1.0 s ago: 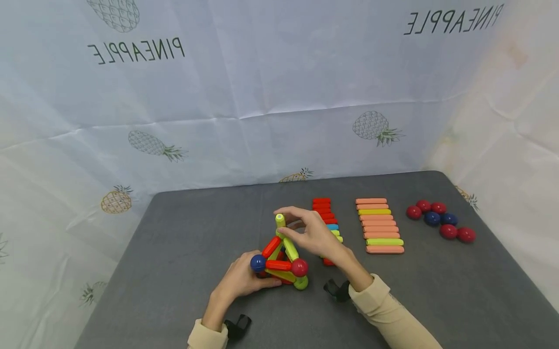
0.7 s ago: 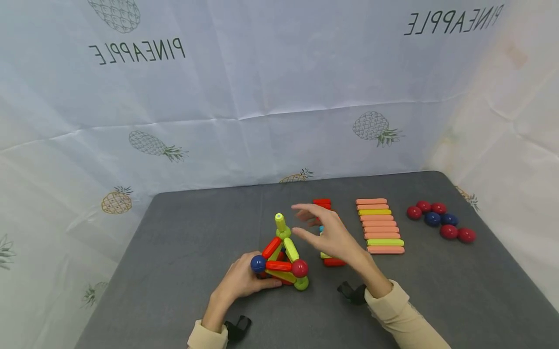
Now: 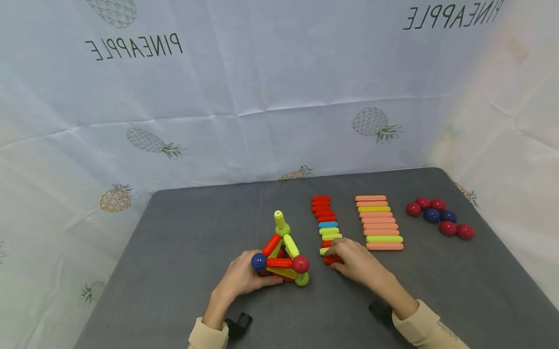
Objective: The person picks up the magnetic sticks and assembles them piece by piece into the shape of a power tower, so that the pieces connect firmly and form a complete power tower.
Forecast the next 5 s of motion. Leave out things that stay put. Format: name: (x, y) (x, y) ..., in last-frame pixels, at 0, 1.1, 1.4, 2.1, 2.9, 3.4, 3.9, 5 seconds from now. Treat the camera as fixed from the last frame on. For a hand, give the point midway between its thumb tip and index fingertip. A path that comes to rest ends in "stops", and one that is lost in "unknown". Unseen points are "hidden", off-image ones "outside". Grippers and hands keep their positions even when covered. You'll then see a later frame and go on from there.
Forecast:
short lime green stick: (279, 219) (272, 215) (272, 215) (265, 220) (263, 241) (263, 254) stops
short red stick: (333, 260) (302, 243) (303, 242) (307, 228) (305, 227) (279, 215) stops
short lime green stick: (325, 251) (325, 251) (325, 251) (328, 252) (326, 241) (308, 245) stops
left hand: (278, 277) (280, 271) (280, 275) (270, 256) (283, 269) (286, 269) (268, 265) (269, 267)
right hand: (329, 267) (300, 246) (299, 250) (326, 247) (325, 250) (308, 252) (307, 250) (411, 214)

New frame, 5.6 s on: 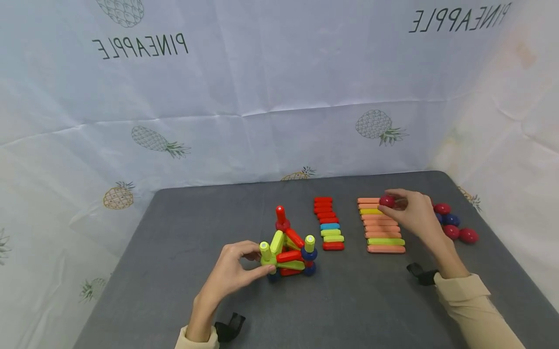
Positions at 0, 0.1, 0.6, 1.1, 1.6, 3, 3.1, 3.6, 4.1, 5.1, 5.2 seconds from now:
red magnetic ball: (387, 202) (364, 196) (289, 195) (276, 204) stops
red magnetic ball: (452, 232) (452, 232) (452, 232) (452, 232) (452, 232) (451, 233) (449, 234) (418, 217) (351, 215) (310, 235) (310, 235)
right hand: (385, 204) (362, 199) (287, 200) (273, 209) (276, 207) (452, 234) (451, 236) (415, 220) (348, 220) (304, 241) (307, 240)

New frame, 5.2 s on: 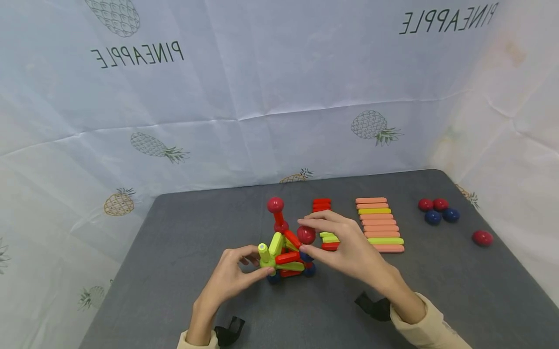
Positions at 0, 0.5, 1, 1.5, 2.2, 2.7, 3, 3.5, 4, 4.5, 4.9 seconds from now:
red magnetic ball: (482, 238) (482, 238) (482, 238) (479, 241) (411, 205) (338, 209) (285, 233) (264, 243) (260, 242) stops
right hand: (303, 240) (406, 213) (468, 232) (483, 244) (408, 209) (335, 217) (280, 239) (256, 251) (251, 251) (252, 252) (340, 212)

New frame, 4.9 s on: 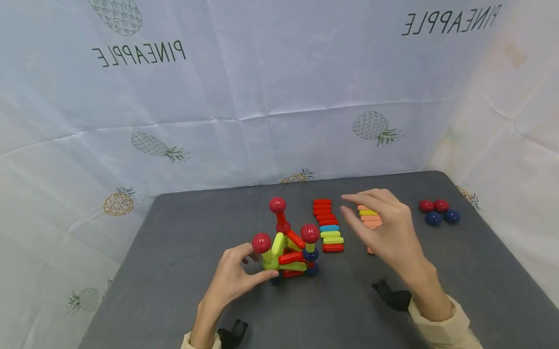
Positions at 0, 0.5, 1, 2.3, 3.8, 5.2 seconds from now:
short red stick: (280, 218) (280, 218) (280, 218) (280, 218) (280, 218) (297, 237)
short lime green stick: (310, 247) (310, 247) (310, 247) hidden hidden (264, 268)
red magnetic ball: (277, 205) (277, 205) (277, 205) (277, 205) (277, 205) (296, 224)
red magnetic ball: (310, 234) (310, 234) (310, 234) (310, 234) (310, 234) (259, 256)
red magnetic ball: (261, 242) (261, 242) (260, 240) (260, 240) (262, 240) (256, 214)
long pink stick: (371, 250) (383, 250) (382, 253) (294, 258) (281, 245) (261, 237)
left hand: (272, 267) (271, 263) (266, 259) (266, 255) (268, 258) (267, 253)
right hand: (342, 213) (386, 255) (385, 260) (289, 263) (282, 258) (319, 257)

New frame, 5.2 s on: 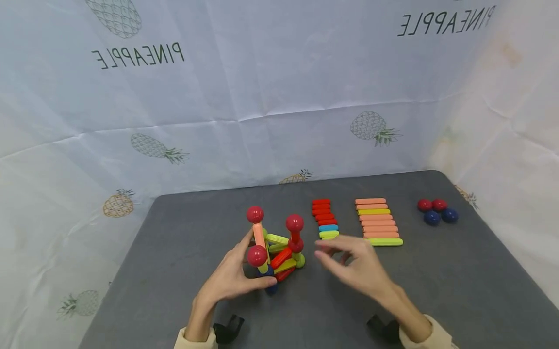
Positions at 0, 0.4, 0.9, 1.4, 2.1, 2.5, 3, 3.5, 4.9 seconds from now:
short red stick: (295, 237) (301, 242) (304, 246) (304, 245) hidden hidden hidden hidden (262, 264)
red magnetic ball: (294, 223) (301, 229) (304, 232) (304, 232) (305, 230) (302, 231) (306, 230) (307, 229) (258, 252)
red magnetic ball: (257, 255) (259, 256) (258, 250) (257, 249) (257, 249) (255, 244) (254, 244) (255, 244) (251, 213)
red magnetic ball: (255, 214) (264, 214) (271, 210) (271, 209) (271, 209) (272, 206) (272, 207) (273, 207) (290, 224)
long pink stick: (259, 236) (265, 234) (268, 231) stops
long lime green stick: (385, 242) (377, 243) (379, 246) (368, 236) (298, 252) (276, 253) (268, 249) (275, 247) (256, 231)
left hand: (265, 253) (270, 255) (273, 268) (265, 261) (268, 268) (263, 262) (262, 259) (264, 260) (251, 250)
right hand: (318, 256) (375, 249) (380, 252) (366, 240) (297, 257) (277, 260) (270, 255) (276, 259) (270, 281)

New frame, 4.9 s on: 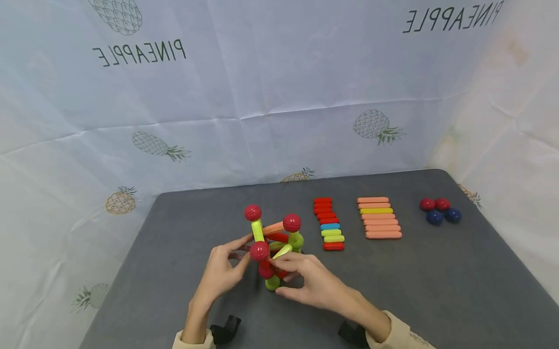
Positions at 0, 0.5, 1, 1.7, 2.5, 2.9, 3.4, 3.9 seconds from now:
magnetic stick tower: (274, 248) (273, 249) (274, 242) (273, 242) stops
short red stick: (264, 264) (259, 261) (253, 247) stops
red magnetic ball: (259, 251) (253, 248) (249, 236) stops
red magnetic ball: (252, 212) (255, 210) (263, 201) stops
long lime green stick: (258, 231) (257, 228) (260, 220) stops
long pink stick: (383, 235) (383, 235) (379, 236) (376, 235) (282, 257) (260, 252) (264, 239) (265, 240)
left hand: (253, 249) (266, 262) (257, 260) (256, 255) stops
right hand: (271, 280) (310, 269) (379, 243) (382, 246) (284, 260) (264, 257) (267, 246) (266, 246)

